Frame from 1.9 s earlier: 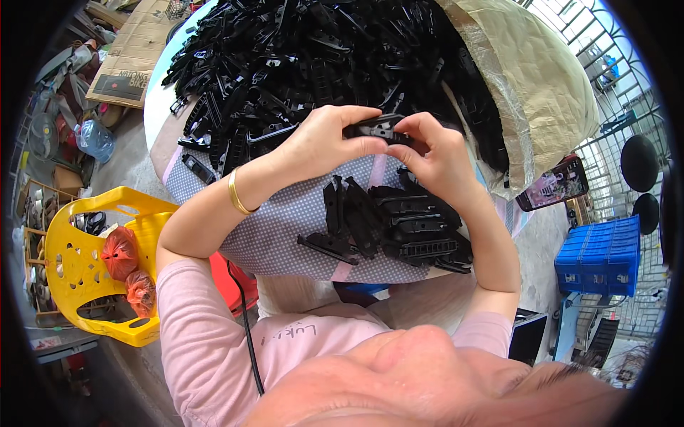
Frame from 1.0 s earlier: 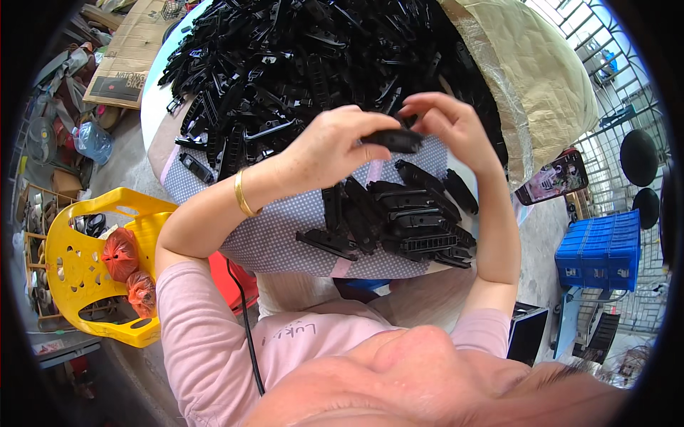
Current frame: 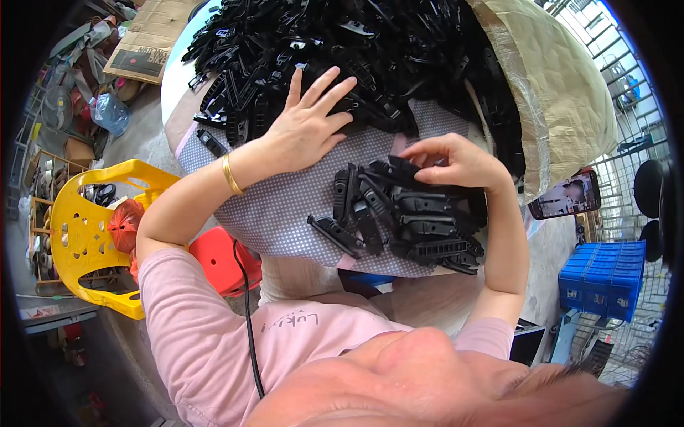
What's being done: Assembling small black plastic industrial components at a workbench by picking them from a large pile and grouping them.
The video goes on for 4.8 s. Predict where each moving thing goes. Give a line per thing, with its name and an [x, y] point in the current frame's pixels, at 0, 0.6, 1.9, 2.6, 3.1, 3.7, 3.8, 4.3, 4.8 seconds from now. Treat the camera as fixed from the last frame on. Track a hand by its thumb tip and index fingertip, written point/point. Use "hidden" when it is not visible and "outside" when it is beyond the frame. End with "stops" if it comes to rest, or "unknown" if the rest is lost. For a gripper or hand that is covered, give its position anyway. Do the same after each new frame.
curved black plastic clip cover: [404, 165] [430, 117] [404, 125] [402, 197] [402, 197] [402, 197] [402, 197] hidden hidden
thin black plastic clip base: hidden [370, 151] [370, 151] [371, 152] [374, 124] [391, 137] [392, 137] hidden hidden
curved black plastic clip cover: hidden hidden hidden [417, 122] [395, 132] [396, 146] [398, 143] [398, 177] [398, 177]
left hand: [339, 140]/[349, 123] [385, 97]/[399, 92] [390, 135]/[403, 112] [359, 162]/[372, 141] [377, 139]/[389, 119] [382, 154]/[400, 123] [384, 152]/[400, 125] [384, 157]/[398, 136] [350, 109]/[371, 89]
right hand: [419, 179]/[403, 159] [443, 119]/[421, 103] [405, 147]/[414, 117] [421, 129]/[423, 114] [411, 127]/[400, 118] [399, 165]/[404, 129] [400, 165]/[404, 133] [469, 107]/[474, 104] [473, 115]/[474, 112]

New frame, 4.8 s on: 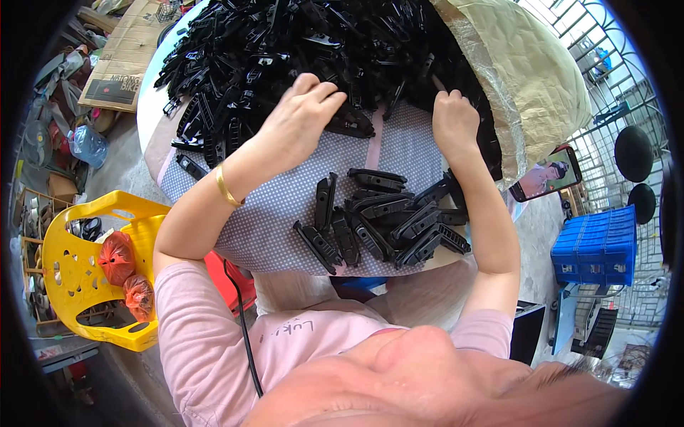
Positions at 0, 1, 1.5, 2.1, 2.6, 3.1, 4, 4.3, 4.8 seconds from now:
thin black plastic clip base: [344, 115] [356, 117] [359, 123] [370, 139] hidden hidden hidden hidden hidden
curved black plastic clip cover: hidden [396, 126] [369, 129] [376, 143] [382, 207] stops
thin black plastic clip base: hidden hidden hidden hidden [362, 132] [354, 113] [361, 131] [373, 133] [373, 136]
curved black plastic clip cover: hidden hidden hidden hidden hidden [407, 106] [378, 137] [374, 148] [376, 147]
left hand: [323, 119]/[342, 96] [356, 111]/[366, 106] [363, 144]/[365, 112] [363, 155]/[377, 126] [361, 147]/[373, 129] [352, 124]/[359, 100] [359, 151]/[368, 118] [355, 151]/[370, 117] [358, 153]/[376, 125]
right hand: [445, 109]/[445, 105] [396, 131]/[402, 104] [374, 144]/[391, 125] [383, 159]/[383, 125] [468, 107]/[477, 96] [414, 121]/[408, 87] [372, 149]/[385, 134] [380, 156]/[390, 114] [377, 163]/[380, 129]

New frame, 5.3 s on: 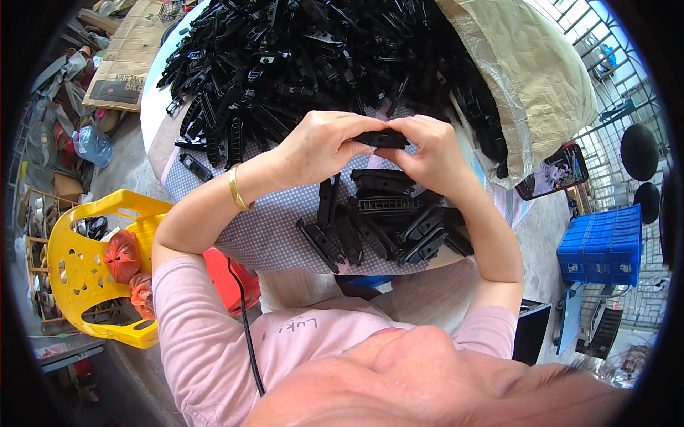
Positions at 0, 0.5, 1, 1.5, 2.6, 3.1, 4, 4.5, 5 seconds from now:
bunch of black plastic clips: [383, 219] [394, 219] [419, 268] hidden hidden hidden hidden hidden hidden
black plastic clip assembly: hidden hidden [470, 195] [440, 234] [440, 234] [440, 234] hidden hidden hidden
curved black plastic clip cover: hidden hidden hidden hidden hidden hidden hidden [445, 104] [400, 119]
left hand: [365, 150]/[383, 122] [364, 218]/[371, 164] [392, 295]/[423, 248] [444, 153]/[452, 148] [399, 78]/[399, 65] [389, 85]/[382, 81] [389, 126]/[396, 119] [373, 104]/[389, 104] [378, 117]/[386, 103]
right hand: [385, 151]/[388, 127] [432, 220]/[406, 175] [460, 247]/[463, 207] [471, 156]/[474, 150] [464, 126]/[467, 127] [438, 135]/[445, 129] [427, 193]/[437, 171] [435, 128]/[428, 91] [391, 135]/[401, 110]

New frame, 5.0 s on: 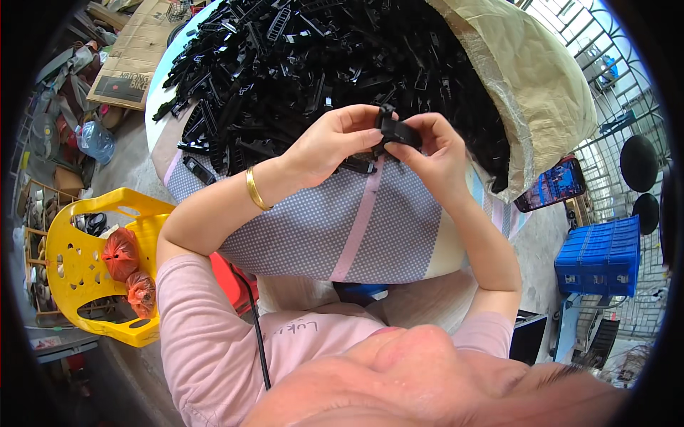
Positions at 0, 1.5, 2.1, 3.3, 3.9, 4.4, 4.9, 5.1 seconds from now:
curved black plastic clip cover: [401, 132] [403, 225] stops
thin black plastic clip base: hidden hidden [367, 110] [372, 132] [378, 132] hidden hidden hidden
curved black plastic clip cover: hidden hidden [428, 132] [394, 139] [393, 143] [399, 203] [418, 177] [418, 177]
thin black plastic clip base: hidden hidden hidden [357, 189] [357, 189] [366, 178] [375, 167] [381, 143]
curved black plastic clip cover: hidden hidden hidden hidden hidden hidden [454, 118] [443, 133]
left hand: [379, 130]/[388, 116] [376, 212]/[387, 187] [360, 105]/[365, 102] [362, 127]/[372, 117] [375, 147]/[384, 120] [382, 209]/[394, 184] [366, 176]/[370, 164] [370, 157]/[368, 140]
right hand: [391, 147]/[402, 123] [420, 141]/[423, 125] [419, 136]/[423, 124] [400, 153]/[401, 127] [390, 170]/[393, 133] [442, 132]/[440, 115] [447, 113]/[454, 103] [442, 120]/[433, 113]

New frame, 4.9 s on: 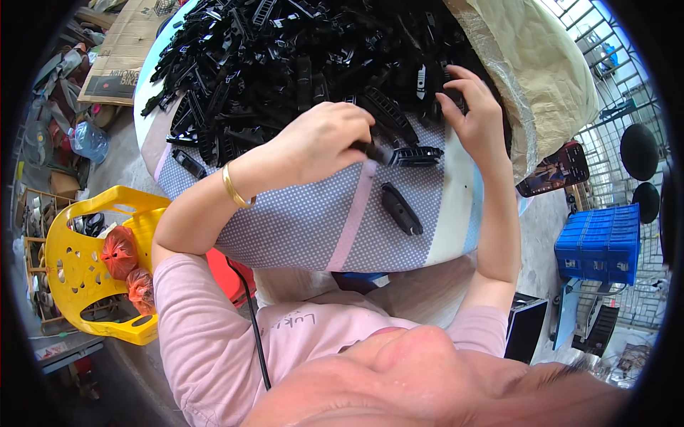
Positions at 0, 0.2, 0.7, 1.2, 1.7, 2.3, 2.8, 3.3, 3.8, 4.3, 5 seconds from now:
thin black plastic clip base: [371, 151] [377, 126] [363, 126] [384, 124] hidden hidden hidden hidden hidden hidden hidden
curved black plastic clip cover: [453, 98] [442, 114] [388, 131] [392, 135] [400, 192] [389, 196] stops
thin black plastic clip base: hidden hidden hidden hidden hidden [377, 108] [369, 134] [377, 133] [381, 136] hidden hidden
curved black plastic clip cover: hidden hidden hidden hidden hidden [426, 111] [394, 138] [388, 147] [392, 146] [390, 178] [350, 254]
left hand: [362, 160]/[365, 148] [365, 140]/[362, 123] [362, 138]/[375, 114] [373, 142]/[383, 108] [378, 201]/[391, 178] [371, 111]/[371, 100] [384, 113]/[380, 125] [371, 156]/[383, 124] [368, 156]/[388, 123] [378, 191]/[399, 165] [377, 133]/[378, 102]
right hand: [445, 93]/[452, 84] [441, 100]/[431, 93] [392, 146]/[386, 118] [391, 161]/[395, 116] [443, 93]/[449, 78] [425, 110]/[417, 104] [394, 131]/[399, 125] [384, 155]/[398, 112] [388, 164]/[394, 127] [422, 111]/[413, 108] [424, 120]/[429, 85]

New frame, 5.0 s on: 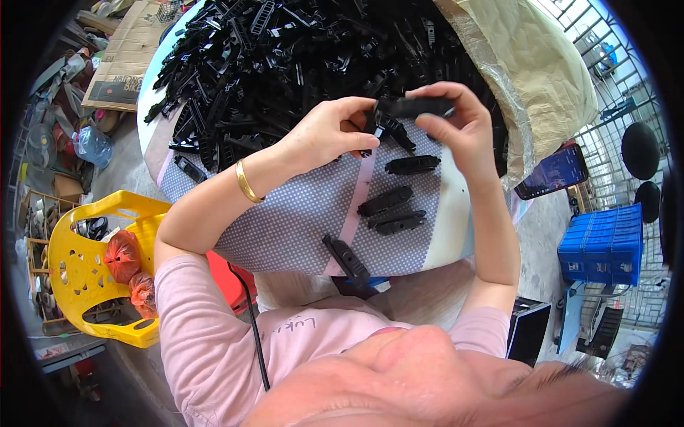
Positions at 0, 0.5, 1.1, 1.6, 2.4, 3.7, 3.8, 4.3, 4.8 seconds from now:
thin black plastic clip base: [373, 126] [369, 141] [374, 141] [375, 143] hidden hidden hidden hidden hidden
curved black plastic clip cover: [419, 107] [392, 144] [383, 149] [384, 149] [388, 213] stops
curved black plastic clip cover: hidden hidden hidden hidden [431, 121] [392, 137] [392, 140] [394, 202] [388, 200]
curved black plastic clip cover: hidden hidden hidden hidden hidden hidden hidden [396, 129] [380, 127]
left hand: [373, 139]/[374, 108] [374, 151]/[378, 138] [365, 162]/[382, 130] [363, 159]/[384, 130] [372, 134]/[394, 110] [377, 146]/[391, 110] [379, 152]/[393, 119] [385, 219]/[397, 196] [360, 95]/[360, 88]
right hand: [418, 124]/[422, 90] [386, 161]/[381, 133] [386, 171]/[385, 129] [384, 165]/[390, 136] [429, 126]/[438, 110] [397, 142]/[412, 101] [399, 156]/[401, 119] [407, 132]/[412, 110] [382, 131]/[382, 98]

